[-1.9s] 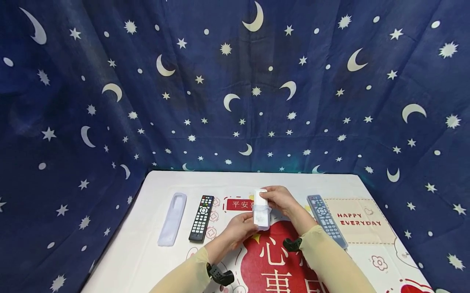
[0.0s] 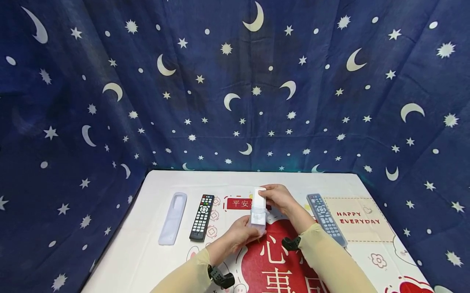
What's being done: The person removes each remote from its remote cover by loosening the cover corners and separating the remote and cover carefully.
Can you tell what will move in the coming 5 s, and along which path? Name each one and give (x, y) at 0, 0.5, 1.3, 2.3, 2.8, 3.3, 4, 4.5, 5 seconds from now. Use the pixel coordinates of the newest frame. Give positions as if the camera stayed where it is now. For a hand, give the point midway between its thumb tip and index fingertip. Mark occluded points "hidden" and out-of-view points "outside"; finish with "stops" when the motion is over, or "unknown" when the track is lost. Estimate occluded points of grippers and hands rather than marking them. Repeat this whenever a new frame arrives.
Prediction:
short translucent remote cover: (258, 220) (262, 220) (259, 224) (261, 226) (260, 228) (259, 230) stops
left hand: (263, 227) (260, 221) (258, 216) (261, 221) (259, 221) stops

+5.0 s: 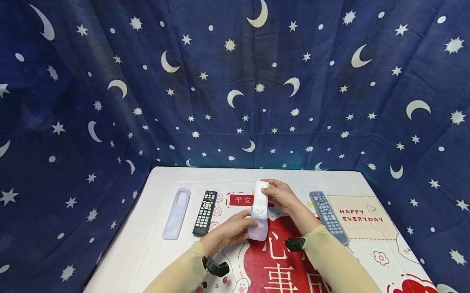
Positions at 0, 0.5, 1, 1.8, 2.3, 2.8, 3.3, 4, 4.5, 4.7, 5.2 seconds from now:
small blue and white remote: (260, 200) (259, 199) (260, 200) (270, 188) (266, 191) (262, 199) (258, 208) (260, 216) stops
short translucent remote cover: (258, 227) (257, 226) (258, 231) (252, 230) (241, 218) (238, 212) (238, 212) (239, 215) stops
left hand: (260, 221) (259, 217) (262, 222) (253, 226) (241, 214) (238, 208) (239, 209) (239, 210) (235, 210) (236, 212) (240, 203)
right hand: (263, 186) (262, 187) (263, 189) (276, 181) (272, 187) (266, 200) (262, 210) (266, 224) (267, 226) (267, 228) (273, 218)

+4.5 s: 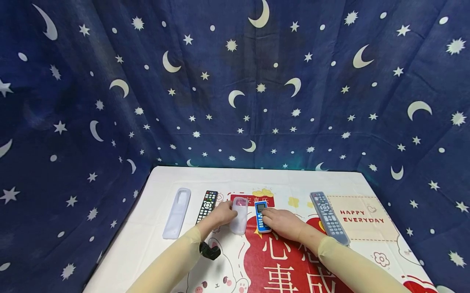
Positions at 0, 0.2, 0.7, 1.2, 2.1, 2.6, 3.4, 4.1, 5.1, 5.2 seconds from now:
long black remote: (328, 217) (328, 217) (328, 217) (328, 217) (331, 219) (335, 219) (313, 203) (306, 192) (308, 218) (308, 222)
long translucent remote cover: (330, 220) (330, 220) (330, 220) (330, 220) (332, 222) (335, 221) (312, 205) (305, 194) (309, 219) (309, 223)
left hand: (236, 210) (237, 212) (241, 203) (265, 204) (329, 230) (321, 220) (297, 196) (294, 195) (300, 218) (300, 222)
right hand: (267, 226) (268, 228) (274, 219) (311, 198) (338, 211) (332, 211) (309, 195) (305, 196) (308, 210) (308, 211)

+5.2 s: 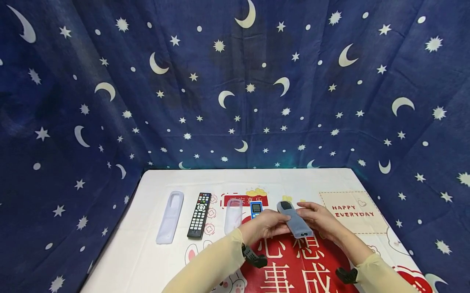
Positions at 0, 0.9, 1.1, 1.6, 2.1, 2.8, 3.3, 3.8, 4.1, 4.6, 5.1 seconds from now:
long black remote: (295, 220) (292, 207) (291, 203) stops
long translucent remote cover: (296, 221) (292, 210) stops
left hand: (293, 219) (288, 203) (289, 199) (291, 195) (296, 194) (296, 195) (297, 196) (295, 195) (294, 195) (292, 193) (288, 182)
right hand: (300, 209) (299, 201) (300, 198) (301, 197) (306, 181) (305, 180) (300, 181) (292, 185) (296, 182) (298, 185) (299, 186)

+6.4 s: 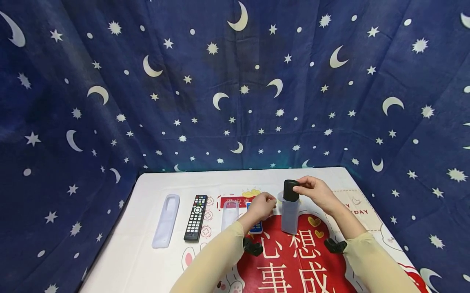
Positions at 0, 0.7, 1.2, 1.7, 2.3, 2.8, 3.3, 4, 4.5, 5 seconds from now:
long black remote: (291, 203) (291, 194) (292, 189) (291, 190) (290, 193) (292, 202) (292, 202) (292, 202) (293, 195) (292, 196)
long translucent remote cover: (289, 216) (289, 220) (285, 227) (285, 229) (285, 233) (290, 221) (290, 220) (291, 222) (290, 224) (291, 228)
left hand: (277, 203) (297, 204) (297, 204) (299, 207) (298, 213) (281, 205) (285, 205) (283, 217) (295, 209) (299, 214)

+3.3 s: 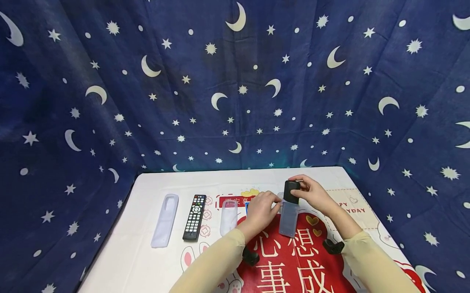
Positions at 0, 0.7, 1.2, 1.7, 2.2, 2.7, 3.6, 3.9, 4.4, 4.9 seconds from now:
long black remote: (290, 201) (290, 201) (290, 194) (290, 195) (289, 200) (289, 200) (294, 189) (289, 191) stops
left hand: (283, 204) (281, 216) (293, 207) (297, 212) (280, 212) (281, 212) (286, 214) (287, 210) stops
right hand: (293, 186) (293, 186) (293, 181) (292, 181) (290, 182) (290, 183) (299, 173) (294, 177) (289, 180) (288, 181)

